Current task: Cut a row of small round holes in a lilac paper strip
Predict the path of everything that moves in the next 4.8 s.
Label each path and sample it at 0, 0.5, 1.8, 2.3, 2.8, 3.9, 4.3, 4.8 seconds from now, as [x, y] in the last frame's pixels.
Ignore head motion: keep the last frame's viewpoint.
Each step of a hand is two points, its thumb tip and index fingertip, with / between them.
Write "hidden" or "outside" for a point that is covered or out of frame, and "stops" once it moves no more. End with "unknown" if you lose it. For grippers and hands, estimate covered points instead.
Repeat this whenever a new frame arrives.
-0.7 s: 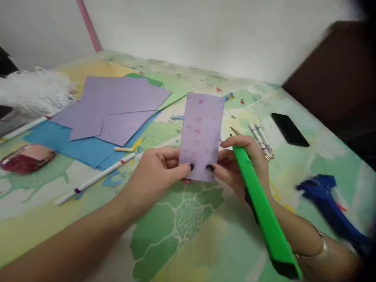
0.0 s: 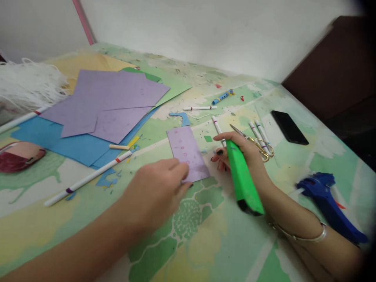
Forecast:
lilac paper strip with drawn circles: [187, 154] [184, 155] [184, 153] [184, 153] [185, 153] [185, 153] [184, 153] [174, 157]
green and black utility knife: [241, 174] [254, 157] [245, 157] [246, 156] [249, 157] [253, 164] [251, 158] [250, 157]
left hand: [186, 180]/[179, 187] [208, 222]/[200, 190] [208, 224]/[201, 191] [208, 226]/[200, 192] [208, 227]/[200, 191] [181, 200]/[191, 192] [190, 212]/[193, 188] [225, 233]/[206, 189]
right hand: [216, 150]/[216, 140] [204, 166]/[198, 158] [198, 168]/[191, 163] [200, 168]/[192, 165] [201, 168]/[194, 167] [202, 169]/[194, 166] [202, 167]/[194, 164] [204, 171]/[195, 167]

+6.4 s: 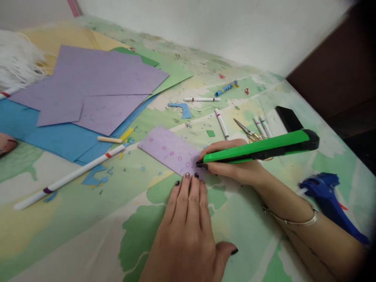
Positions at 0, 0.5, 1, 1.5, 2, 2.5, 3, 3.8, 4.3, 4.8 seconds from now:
lilac paper strip with drawn circles: [173, 152] [173, 153] [173, 154] [172, 153] [171, 155] [173, 157] [167, 162] stops
green and black utility knife: [258, 149] [269, 164] [274, 171] [276, 174] [281, 168] [288, 179] [274, 170] [260, 152] [262, 155] [270, 164]
left hand: [232, 240]/[207, 186] [229, 236]/[208, 184] [201, 226]/[189, 173] [203, 224]/[190, 173] [204, 224]/[189, 176] [184, 188]/[179, 157] [159, 164]/[147, 131] [192, 209]/[197, 175] stops

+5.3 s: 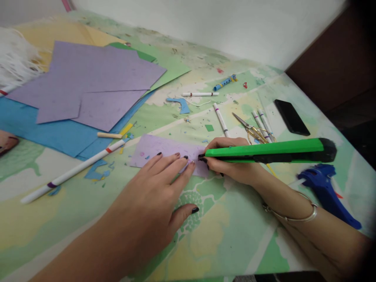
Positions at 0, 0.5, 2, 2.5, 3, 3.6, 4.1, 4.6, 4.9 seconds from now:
lilac paper strip with drawn circles: [169, 155] [169, 155] [173, 168] [172, 168] [171, 168] [172, 168] [178, 175] stops
green and black utility knife: [268, 153] [270, 153] [269, 144] [265, 145] [265, 145] [271, 143] [280, 145] [266, 151] [266, 151]
left hand: [191, 199]/[196, 166] [192, 199]/[196, 167] [189, 197]/[196, 178] [204, 200]/[205, 171] [204, 200]/[205, 172] [204, 199]/[205, 172] [183, 190]/[187, 165] [192, 189]/[199, 165] [194, 190]/[200, 165]
right hand: [207, 160]/[205, 159] [209, 160]/[207, 160] [212, 159]/[208, 155] [210, 161]/[206, 157] [210, 160]/[205, 156] [214, 158]/[209, 155] [214, 152]/[213, 150] [211, 158]/[206, 153] [211, 158]/[206, 153]

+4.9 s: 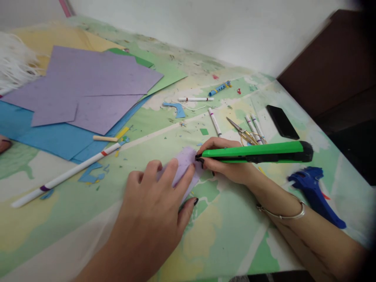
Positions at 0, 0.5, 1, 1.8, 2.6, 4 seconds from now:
lilac paper strip with drawn circles: [172, 179] [171, 180] [171, 180] [175, 177] [198, 156] [180, 174]
green and black utility knife: [256, 154] [257, 155] [258, 154] [280, 152] [283, 147] [253, 191]
left hand: [187, 192]/[194, 168] [192, 197]/[191, 167] [193, 197]/[192, 169] [174, 191]/[165, 175] [175, 159]/[179, 169] [183, 199]/[191, 184]
right hand: [205, 160]/[200, 156] [206, 160]/[200, 157] [207, 162]/[200, 158] [222, 135]/[222, 134] [228, 132]/[229, 130] [209, 181]/[216, 159]

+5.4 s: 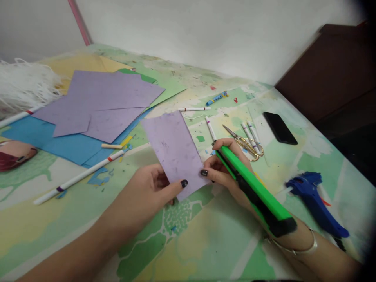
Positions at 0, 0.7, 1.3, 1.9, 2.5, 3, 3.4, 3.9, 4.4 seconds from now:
lilac paper strip with drawn circles: [176, 154] [182, 159] [179, 161] stops
green and black utility knife: [253, 188] [252, 160] [250, 166] [257, 172] [269, 191] [269, 185] [264, 181] [262, 186] [262, 187]
left hand: [187, 180]/[189, 174] [204, 226]/[196, 189] [202, 220]/[196, 185] [202, 220]/[197, 185] [200, 217]/[197, 183] [200, 218]/[197, 184] [198, 221]/[193, 188] stops
right hand: [203, 172]/[217, 151] [210, 160]/[204, 155] [204, 172]/[199, 168] [206, 173]/[199, 170] [205, 174]/[197, 174] [206, 174]/[202, 171] [199, 176]/[200, 170] [201, 179]/[197, 173] [204, 181]/[197, 177]

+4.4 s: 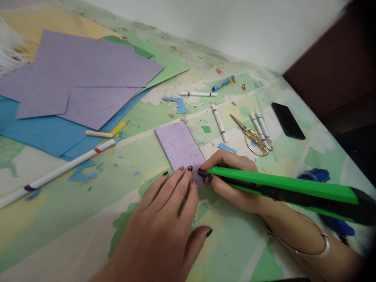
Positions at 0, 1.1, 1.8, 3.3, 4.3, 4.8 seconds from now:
lilac paper strip with drawn circles: [183, 154] [183, 154] [183, 155] [195, 140] [192, 149] [192, 149]
green and black utility knife: [288, 190] [283, 184] [281, 181] [287, 220] [290, 222] [292, 226]
left hand: [207, 224]/[200, 184] [205, 218]/[198, 183] [204, 220]/[199, 185] [205, 179]/[209, 163] [208, 184]/[214, 164] [208, 185]/[216, 166]
right hand: [213, 178]/[205, 173] [216, 179]/[206, 175] [218, 178]/[208, 176] [217, 170]/[239, 157] stops

